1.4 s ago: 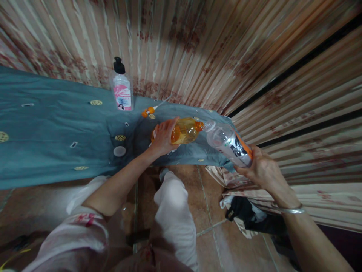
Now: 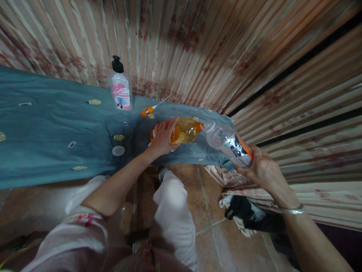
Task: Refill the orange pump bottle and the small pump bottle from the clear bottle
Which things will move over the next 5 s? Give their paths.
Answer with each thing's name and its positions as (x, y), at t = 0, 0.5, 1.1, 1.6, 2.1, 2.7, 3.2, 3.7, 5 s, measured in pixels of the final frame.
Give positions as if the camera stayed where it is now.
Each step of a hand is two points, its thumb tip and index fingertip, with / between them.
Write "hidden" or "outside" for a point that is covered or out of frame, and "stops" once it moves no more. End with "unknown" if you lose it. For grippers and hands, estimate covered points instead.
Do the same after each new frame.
large clear bottle with orange label: (228, 144) (228, 144) (228, 144) (228, 144) (228, 144) (228, 144) (228, 144) (228, 145) (212, 147)
right hand: (236, 163)/(245, 146) (236, 164)/(246, 147) (235, 163)/(245, 147) (235, 163)/(244, 148) (234, 164)/(244, 149) (235, 164)/(245, 148) (235, 163)/(245, 148) (235, 164)/(245, 149) (207, 166)/(218, 152)

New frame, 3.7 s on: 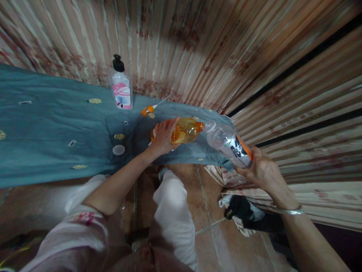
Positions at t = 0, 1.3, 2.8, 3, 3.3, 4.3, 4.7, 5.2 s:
large clear bottle with orange label: (228, 145) (212, 147) (205, 142) (204, 144) (205, 144) (241, 138) (226, 156) (212, 157)
left hand: (177, 143)/(179, 118) (178, 142)/(176, 117) (177, 142)/(174, 117) (178, 142)/(173, 117) (177, 142)/(172, 116) stops
right hand: (235, 164)/(245, 149) (207, 166)/(218, 152) (187, 152)/(199, 149) (185, 154)/(199, 150) (186, 156)/(198, 153) (227, 167)/(225, 155) (231, 180)/(225, 167) (223, 176)/(218, 169)

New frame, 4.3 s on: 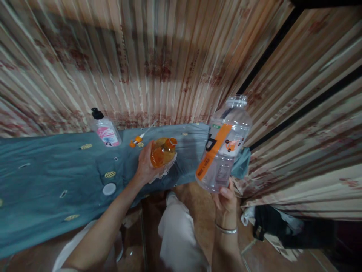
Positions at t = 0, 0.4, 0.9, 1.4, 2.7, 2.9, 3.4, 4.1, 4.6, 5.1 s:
large clear bottle with orange label: (223, 147) (219, 168) (206, 172) (205, 172) (210, 164) (210, 165) (216, 166) (219, 165) stops
right hand: (218, 183)/(215, 168) (231, 195)/(223, 180) (223, 191)/(217, 184) (223, 184)/(217, 180) (231, 174)/(223, 169) (233, 175)/(226, 173) (236, 175)/(229, 166) (241, 172)/(233, 167) (241, 175)/(233, 169) (244, 172)/(236, 171)

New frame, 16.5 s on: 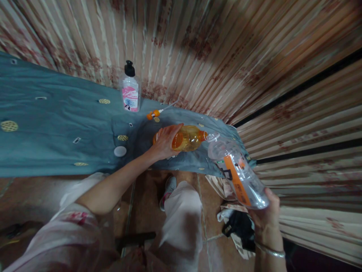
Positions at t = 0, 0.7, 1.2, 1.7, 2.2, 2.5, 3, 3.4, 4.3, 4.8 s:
orange translucent pump bottle: (183, 138) (183, 139) (183, 139) (182, 139) (181, 137) (180, 135) (178, 133) (180, 133) (180, 123) (176, 124)
large clear bottle with orange label: (237, 172) (237, 172) (238, 172) (237, 172) (236, 169) (233, 164) (230, 160) (232, 161) (228, 147) (222, 146)
left hand: (180, 152)/(183, 126) (180, 151)/(182, 126) (180, 151)/(183, 126) (179, 151)/(182, 126) (181, 150)/(180, 124) (181, 148)/(179, 121) (179, 146)/(175, 120) (181, 147)/(177, 121) (178, 141)/(177, 110) (175, 142)/(170, 112)
right hand: (264, 185)/(249, 177) (265, 185)/(248, 177) (264, 185)/(249, 177) (264, 185)/(249, 177) (262, 183)/(249, 175) (259, 178)/(248, 169) (253, 173)/(243, 166) (254, 175)/(245, 168) (254, 162)/(245, 158) (246, 157)/(234, 152)

